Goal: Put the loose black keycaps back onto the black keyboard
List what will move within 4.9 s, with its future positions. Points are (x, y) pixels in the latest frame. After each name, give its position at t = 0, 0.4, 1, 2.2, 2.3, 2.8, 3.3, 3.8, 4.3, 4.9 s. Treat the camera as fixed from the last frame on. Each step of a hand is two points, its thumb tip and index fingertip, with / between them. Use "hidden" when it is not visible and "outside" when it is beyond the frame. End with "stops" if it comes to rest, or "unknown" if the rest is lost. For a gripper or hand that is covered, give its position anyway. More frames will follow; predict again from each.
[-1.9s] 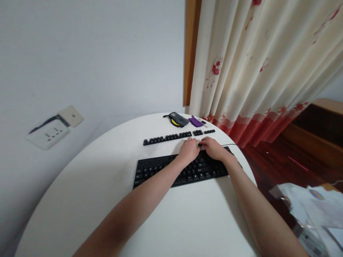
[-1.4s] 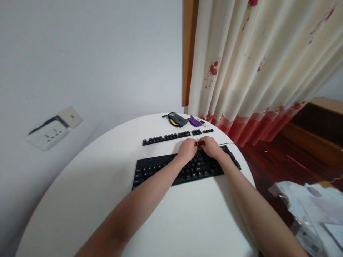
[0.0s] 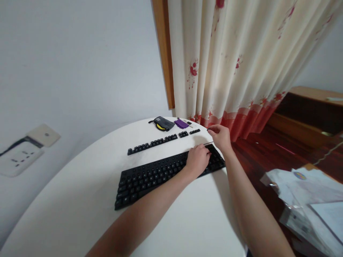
black keycap: (208, 130) (214, 146) (212, 150) (214, 154) hidden hidden hidden hidden hidden hidden
left hand: (210, 153)/(209, 155) (209, 160)/(209, 158) (209, 159)/(210, 155) (208, 158)/(211, 157) (208, 157)/(211, 155) (132, 159)/(139, 154) (123, 170)/(127, 175) (120, 173)/(127, 174) (117, 168)/(123, 166) (119, 165)/(125, 161)
right hand: (208, 129)/(208, 128) (215, 147)/(213, 145) (215, 152)/(209, 152) (214, 156)/(211, 155) (214, 156)/(211, 154) (218, 155)/(217, 154) (217, 155)/(218, 155) (219, 155)/(219, 154) (221, 153)/(218, 150) (150, 171)/(143, 172)

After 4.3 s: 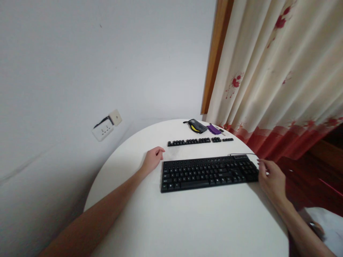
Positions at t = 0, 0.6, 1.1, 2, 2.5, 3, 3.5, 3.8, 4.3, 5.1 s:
black keycap: (169, 145) (169, 145) (169, 145) (169, 145) (169, 145) (169, 145) (169, 145) (168, 147) (167, 148) (156, 156)
black keycap: (172, 145) (172, 145) (172, 145) (172, 145) (172, 145) (172, 145) (172, 145) (171, 147) (174, 148) (161, 160)
left hand: (161, 153)/(165, 153) (163, 151)/(167, 150) (162, 151)/(165, 150) (161, 154)/(161, 158) (157, 153)/(155, 162) (164, 148)/(165, 148) (168, 149)/(170, 145) (168, 150)/(170, 148) (167, 150)/(170, 146) (158, 158)/(159, 157)
right hand: (261, 165)/(256, 162) (195, 162)/(188, 161) (223, 143)/(220, 140) (238, 144)/(239, 148) (227, 149)/(229, 149) (215, 149)/(215, 146) (175, 147)/(172, 144) (172, 148)/(171, 149) (175, 151)/(173, 151) (161, 161)/(160, 161)

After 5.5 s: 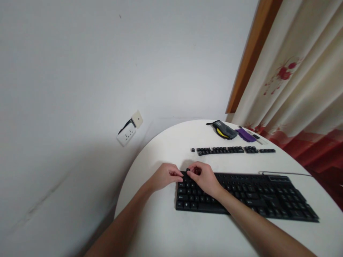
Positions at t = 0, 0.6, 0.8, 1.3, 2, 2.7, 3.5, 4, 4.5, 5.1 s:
black keycap: (188, 170) (186, 176) (185, 177) (185, 177) (186, 178) (186, 176) hidden hidden (186, 179) hidden
black keycap: (200, 153) (200, 153) (200, 153) (200, 153) (200, 153) (200, 153) (200, 153) (199, 157) (190, 159) (189, 177)
black keycap: (204, 153) (204, 153) (204, 153) (204, 153) (204, 153) (204, 153) (204, 153) (202, 158) (199, 164) (199, 164)
left hand: (184, 180)/(184, 178) (183, 178)/(184, 179) (183, 179)/(183, 179) (183, 178)/(183, 179) (183, 179)/(185, 173) (182, 173)/(182, 171) (198, 156)/(198, 153) (198, 158)/(200, 160) (190, 160)/(190, 160) (191, 178)/(191, 179)
right hand: (188, 172)/(188, 171) (188, 180)/(186, 179) (188, 181)/(186, 180) (187, 180)/(186, 180) (186, 177)/(185, 173) (188, 175)/(186, 173) (210, 154)/(206, 153) (203, 161)/(203, 162) (201, 166)/(200, 166) (201, 166)/(200, 165)

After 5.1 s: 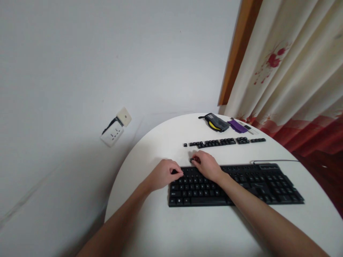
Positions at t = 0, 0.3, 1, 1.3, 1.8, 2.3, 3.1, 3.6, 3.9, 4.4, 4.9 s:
black keycap: (191, 160) (192, 160) (188, 167) (187, 173) (188, 174) (188, 172) (188, 174) stops
left hand: (184, 174)/(184, 176) (184, 176)/(184, 177) (185, 177)/(184, 179) (185, 177)/(184, 179) (186, 177)/(184, 179) (184, 172)/(186, 168) (184, 174)/(189, 171) (185, 174)/(189, 171) (185, 172)/(189, 170) (186, 173)/(189, 170) (185, 167)/(188, 169)
right hand: (194, 161)/(193, 161) (194, 162)/(193, 161) (191, 168)/(191, 168) (191, 177)/(191, 176) (189, 176)/(190, 176) (189, 173)/(187, 170) (190, 174)/(187, 169) (189, 174)/(187, 169) (190, 173)/(188, 169) (189, 173)/(188, 169) (196, 153)/(199, 145)

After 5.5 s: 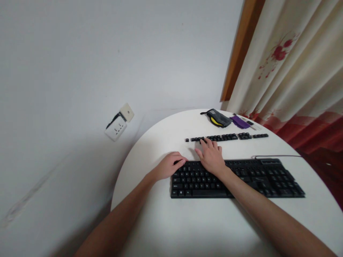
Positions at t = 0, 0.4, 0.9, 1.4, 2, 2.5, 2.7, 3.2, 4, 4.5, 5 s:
black keycap: (200, 142) (197, 143) (194, 145) (190, 148) (188, 148) (194, 166) stops
black keycap: (203, 143) (202, 143) (199, 146) (196, 149) (199, 150) (200, 150) (200, 151) (200, 151) (200, 163) (198, 167) (198, 167)
left hand: (186, 161)/(189, 163) (186, 160)/(189, 163) (185, 158)/(188, 161) (184, 154)/(186, 146) (189, 151)/(192, 148) (193, 170)/(197, 167) stops
right hand: (196, 149)/(200, 141) (195, 152)/(197, 144) (192, 154)/(194, 144) (200, 151)/(195, 145) (201, 152)/(197, 150) (201, 153)/(197, 152) (201, 153)/(197, 151) (200, 153)/(197, 151) (200, 166)/(198, 164) (198, 171)/(197, 169) (198, 170)/(197, 169)

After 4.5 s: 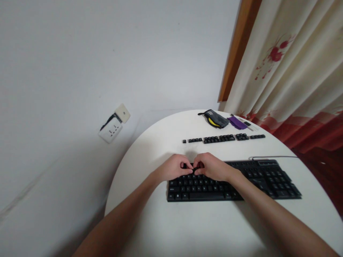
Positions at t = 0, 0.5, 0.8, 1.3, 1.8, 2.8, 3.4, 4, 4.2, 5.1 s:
black keycap: (206, 142) (206, 142) (206, 142) (206, 142) (206, 142) (206, 142) (206, 142) (206, 142) (206, 142) (197, 150)
black keycap: (210, 141) (210, 141) (210, 141) (210, 141) (210, 141) (210, 141) (210, 141) hidden hidden (201, 153)
left hand: (193, 172)/(193, 171) (192, 172)/(193, 171) (192, 171)/(193, 172) (193, 170)/(193, 163) (194, 171)/(195, 165) (192, 169)/(193, 164) (192, 169)/(193, 163) (192, 169)/(193, 165) (192, 169)/(194, 165) (190, 158)/(195, 154)
right hand: (196, 173)/(195, 172) (196, 173)/(194, 172) (195, 172)/(195, 173) (196, 169)/(195, 165) (195, 170)/(194, 167) (196, 169)/(194, 166) (196, 169)/(195, 167) (203, 147)/(204, 139) (202, 149)/(204, 141) (205, 149)/(201, 149)

